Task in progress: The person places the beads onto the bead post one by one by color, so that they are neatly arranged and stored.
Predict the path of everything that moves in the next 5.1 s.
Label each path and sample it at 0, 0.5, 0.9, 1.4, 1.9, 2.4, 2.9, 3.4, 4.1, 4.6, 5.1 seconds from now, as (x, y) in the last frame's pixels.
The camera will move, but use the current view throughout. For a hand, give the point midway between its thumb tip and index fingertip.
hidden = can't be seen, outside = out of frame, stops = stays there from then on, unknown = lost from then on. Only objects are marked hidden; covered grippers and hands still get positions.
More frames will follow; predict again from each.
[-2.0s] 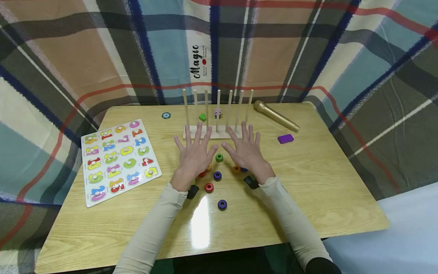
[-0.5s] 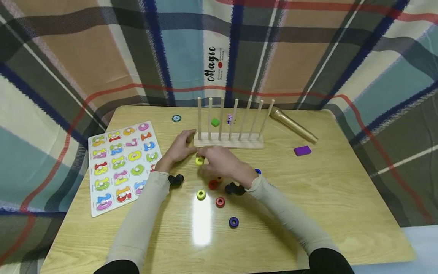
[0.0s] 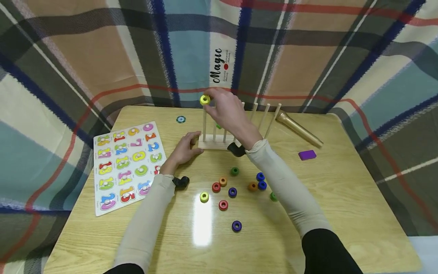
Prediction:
yellow ring bead: (205, 100) (203, 115) (204, 140) stops
yellow ring bead: (204, 197) (204, 197) (204, 197) (204, 196) (205, 138) (203, 104) (206, 101) (205, 136) stops
red ring bead: (216, 187) (216, 187) (216, 187) (216, 187) (216, 187) (216, 187) (216, 187) (216, 187) (213, 167) (218, 100) (216, 111)
right hand: (199, 100) (200, 104) (199, 157) (199, 198) (199, 140) (197, 104) (199, 102) (202, 123) (207, 168) (210, 100) (211, 104)

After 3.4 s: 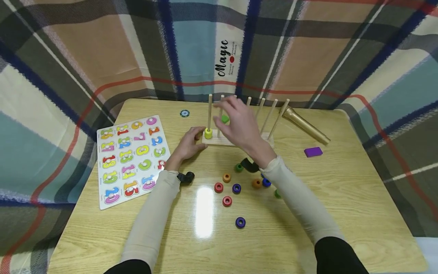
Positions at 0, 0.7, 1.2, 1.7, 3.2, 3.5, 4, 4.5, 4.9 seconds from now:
red ring bead: (219, 187) (218, 163) (223, 95) (221, 106) (219, 136) stops
red ring bead: (227, 201) (227, 201) (227, 201) (227, 201) (226, 96) (223, 94) (221, 102) (219, 132) (219, 132)
right hand: (207, 118) (211, 164) (215, 95) (217, 99) (220, 98) (216, 95) (216, 99) (230, 145) (231, 174)

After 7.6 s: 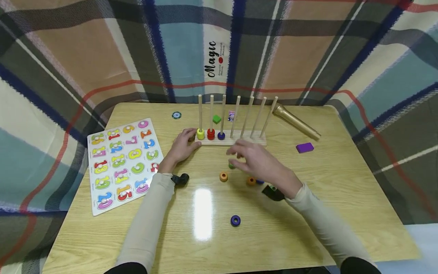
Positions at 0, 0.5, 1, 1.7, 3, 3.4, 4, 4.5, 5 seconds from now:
dark purple ring bead: (235, 221) (235, 221) (236, 161) (225, 94) (222, 132) stops
green ring bead: (231, 165) (231, 165) (231, 165) (231, 165) (233, 166) (239, 124) (237, 101) (233, 136) (233, 136)
right hand: (224, 158) (231, 220) (230, 165) (219, 95) (226, 167) (233, 126) (232, 100) (249, 130) (263, 189)

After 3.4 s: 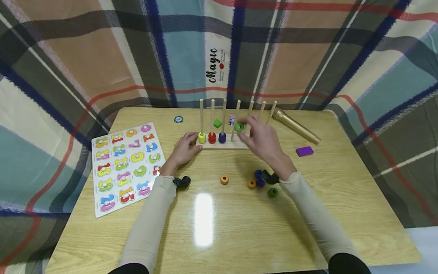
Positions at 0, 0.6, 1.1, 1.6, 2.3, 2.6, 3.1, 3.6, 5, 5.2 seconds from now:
green ring bead: (239, 127) (238, 105) (233, 140) stops
green ring bead: (272, 193) (272, 193) (272, 193) (273, 189) (247, 104) (241, 98) (238, 98) (238, 103) (233, 137) (233, 137)
orange ring bead: (251, 184) (251, 184) (251, 184) (251, 184) (251, 184) (251, 184) (251, 184) (251, 184) (257, 114) (254, 102)
right hand: (233, 129) (232, 104) (249, 133) (263, 191) (242, 106) (235, 98) (234, 98) (233, 102) (251, 120) (250, 102)

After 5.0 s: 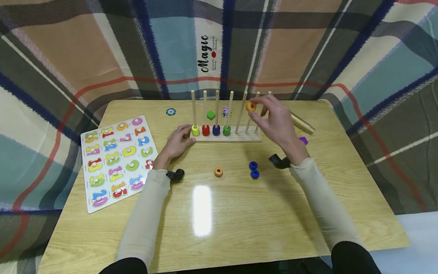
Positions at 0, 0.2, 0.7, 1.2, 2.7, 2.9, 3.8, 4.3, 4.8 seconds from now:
orange ring bead: (250, 106) (247, 93) (240, 110) (236, 133) stops
orange ring bead: (218, 172) (218, 172) (218, 172) (218, 172) (240, 114) (237, 129) stops
blue ring bead: (253, 165) (253, 165) (253, 165) (253, 165) (253, 165) (253, 165) (262, 105) (258, 95) (247, 132)
right hand: (244, 111) (242, 93) (238, 95) (210, 171) (240, 96) (246, 116) (256, 107) (251, 94) (255, 120)

